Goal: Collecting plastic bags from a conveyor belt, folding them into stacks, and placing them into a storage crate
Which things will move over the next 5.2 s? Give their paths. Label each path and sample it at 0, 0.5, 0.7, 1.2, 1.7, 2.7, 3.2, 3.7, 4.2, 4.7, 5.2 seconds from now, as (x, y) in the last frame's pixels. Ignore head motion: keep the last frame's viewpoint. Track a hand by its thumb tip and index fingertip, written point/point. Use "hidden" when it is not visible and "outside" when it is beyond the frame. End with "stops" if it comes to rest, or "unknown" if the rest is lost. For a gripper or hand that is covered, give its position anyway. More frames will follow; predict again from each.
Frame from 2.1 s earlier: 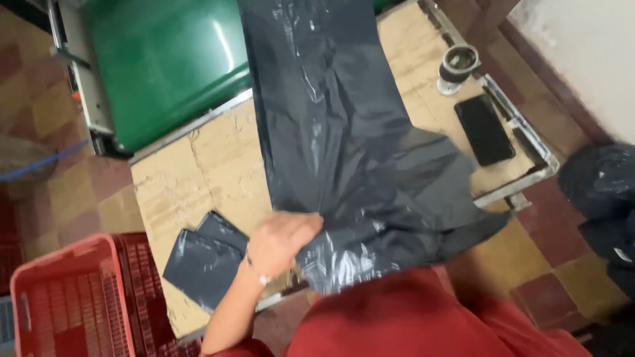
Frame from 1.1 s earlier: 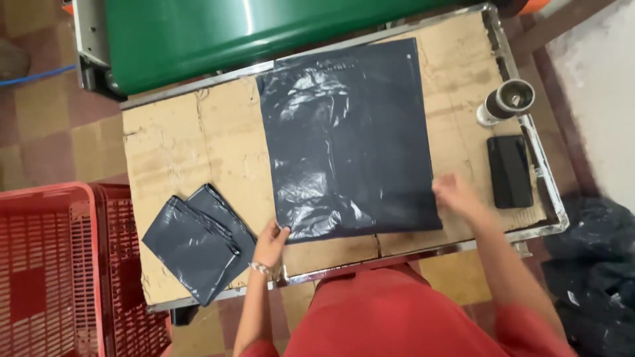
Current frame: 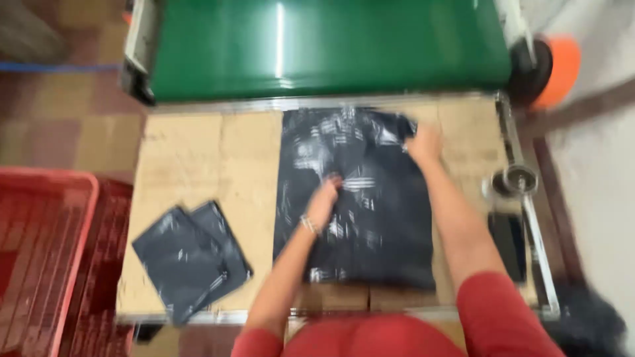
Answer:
black plastic bag bundle: (355, 198) (354, 244) (359, 244) (359, 255) (362, 259) (402, 299) (332, 269) (303, 279) (206, 252) (189, 260) (216, 273)
small folded black bag bundle: (190, 260) (190, 260) (190, 260) (190, 260) (190, 260) (190, 260) (196, 262) (215, 259) hidden hidden hidden
left hand: (318, 181)/(332, 176) (287, 185)/(283, 183) (293, 200)/(282, 196) (332, 252)/(318, 216) (328, 330)/(321, 323) (377, 277)/(377, 265) (176, 248)/(168, 235) (205, 217)/(205, 209) (130, 217)/(145, 211) (192, 233)/(178, 211) (230, 220)/(229, 198)
right hand: (408, 140)/(414, 133) (430, 278)/(420, 273) (423, 282)/(421, 266) (369, 234)/(393, 206) (333, 323)/(339, 298) (437, 316)/(473, 271) (367, 282)/(376, 288) (323, 292)/(325, 302) (237, 255)/(248, 242) (185, 330)/(171, 305) (247, 251)/(256, 222)

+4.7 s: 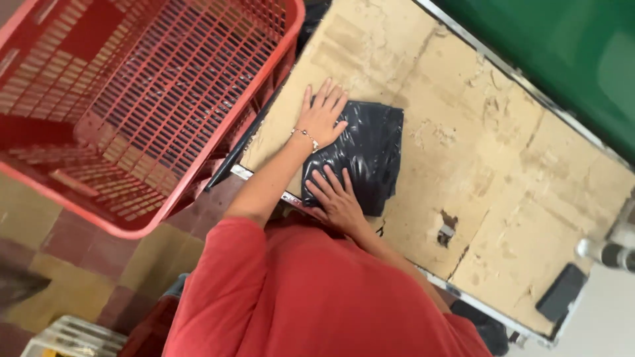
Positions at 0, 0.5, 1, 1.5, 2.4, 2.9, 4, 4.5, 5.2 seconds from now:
black plastic bag bundle: (359, 154) (367, 173) (291, 68) (140, 126) (153, 129) stops
left hand: (348, 122)/(348, 91) (384, 132)/(398, 110) (103, 190)/(63, 168) (90, 268)/(68, 271) (327, 204)/(327, 186) (448, 256)/(445, 243) (558, 190)/(569, 106) (412, 152)/(409, 106) (402, 119)/(399, 105)
right hand: (310, 209)/(307, 181) (391, 172)/(416, 152) (318, 54)/(327, 49) (149, 101)/(147, 83) (468, 226)/(478, 216) (499, 262)/(506, 252) (480, 238)/(491, 229) (477, 238)/(488, 231) (512, 192)/(516, 184)

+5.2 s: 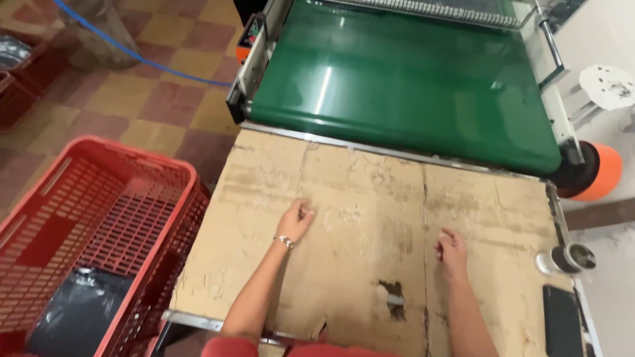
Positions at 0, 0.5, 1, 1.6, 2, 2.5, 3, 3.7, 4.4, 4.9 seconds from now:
black plastic bag bundle: outside outside outside (333, 116) (309, 205) (315, 220) (341, 207) (330, 233) (357, 245) (329, 174)
left hand: (312, 212)/(308, 203) (325, 159)/(326, 164) (313, 131)/(321, 139) (305, 184)/(301, 188) (293, 300)/(284, 289) (299, 258)/(300, 252) (300, 302)/(292, 264) (274, 337)/(267, 277) (210, 342)/(236, 321) (253, 229)/(238, 237)
right hand: (440, 235)/(442, 228) (448, 195)/(448, 194) (452, 157)/(442, 161) (396, 224)/(366, 216) (375, 249)/(363, 245) (350, 268)/(361, 252) (325, 256)/(342, 231) (358, 259)/(377, 233) (430, 345)/(411, 329) (383, 187)/(398, 185)

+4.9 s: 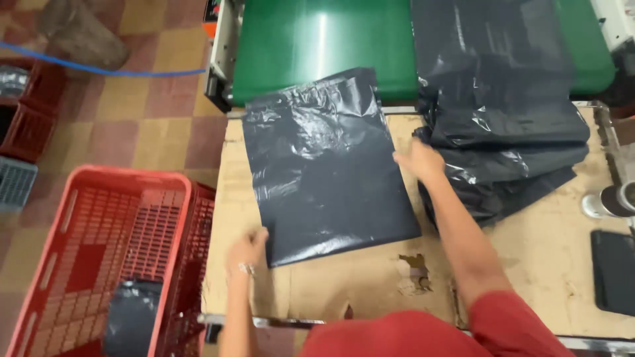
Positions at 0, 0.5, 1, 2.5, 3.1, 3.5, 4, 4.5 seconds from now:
black plastic bag bundle: (327, 169) (330, 190) (336, 198) (334, 255) (334, 295) (305, 270) stops
black plastic bag bundle: (498, 109) (498, 109) (498, 109) (498, 109) (498, 109) (498, 109) (473, 136) (479, 192)
left hand: (268, 229)/(256, 236) (276, 266)/(269, 267) (321, 212)/(317, 196) (292, 274)/(272, 238) (266, 275)/(297, 285) (270, 255)/(251, 241) (448, 211)/(457, 194) (501, 327)/(504, 318)
right hand: (396, 158)/(413, 151) (413, 250)/(425, 241) (376, 139)/(391, 123) (370, 248)/(380, 221) (346, 320)/(344, 325) (424, 299)/(418, 286) (471, 285)/(463, 277) (491, 276)/(485, 270)

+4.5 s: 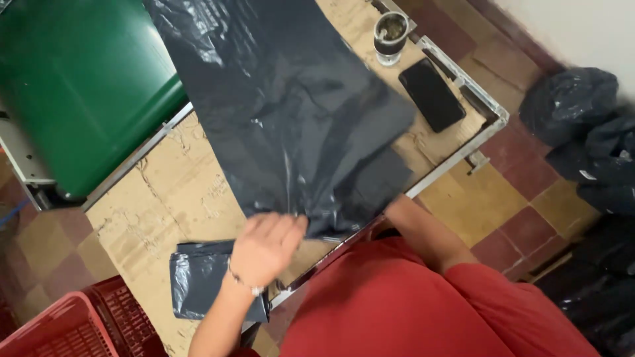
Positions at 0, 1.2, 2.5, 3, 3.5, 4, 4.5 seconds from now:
black plastic bag bundle: (293, 114) (295, 131) (311, 182) (336, 176) (362, 156) (354, 185) (178, 310)
left hand: (300, 231)/(304, 221) (231, 155)/(213, 150) (291, 191)/(258, 174) (354, 228)/(348, 228) (339, 166)/(327, 159) (333, 206)/(331, 198) (183, 279)/(172, 276)
right hand: (332, 176)/(328, 175) (302, 57)/(294, 25) (337, 158)/(334, 125) (358, 246)/(343, 224) (410, 180)/(397, 181) (382, 179)/(388, 157) (258, 271)/(262, 257)

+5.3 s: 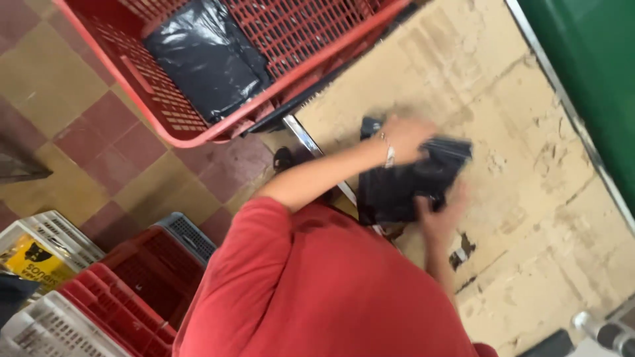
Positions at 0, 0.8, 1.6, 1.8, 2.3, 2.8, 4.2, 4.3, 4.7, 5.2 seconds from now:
black plastic bag bundle: (412, 178) outside (363, 20) hidden hidden hidden hidden hidden hidden hidden
metal mate cup with straw: (605, 334) (605, 334) (605, 334) (605, 334) (582, 325) outside outside outside outside outside
left hand: (425, 152)/(436, 132) (38, 39)/(35, 39) (324, 133)/(322, 134) (406, 197)/(405, 197) (478, 265)/(471, 263) (465, 245)/(458, 243) (500, 241)/(495, 241) (499, 241)/(495, 242) (499, 241)/(494, 241) (494, 239)/(494, 238)
right hand: (413, 193)/(449, 171) outside (432, 212)/(442, 201) (473, 267)/(481, 258) (591, 330)/outside outside outside outside outside outside

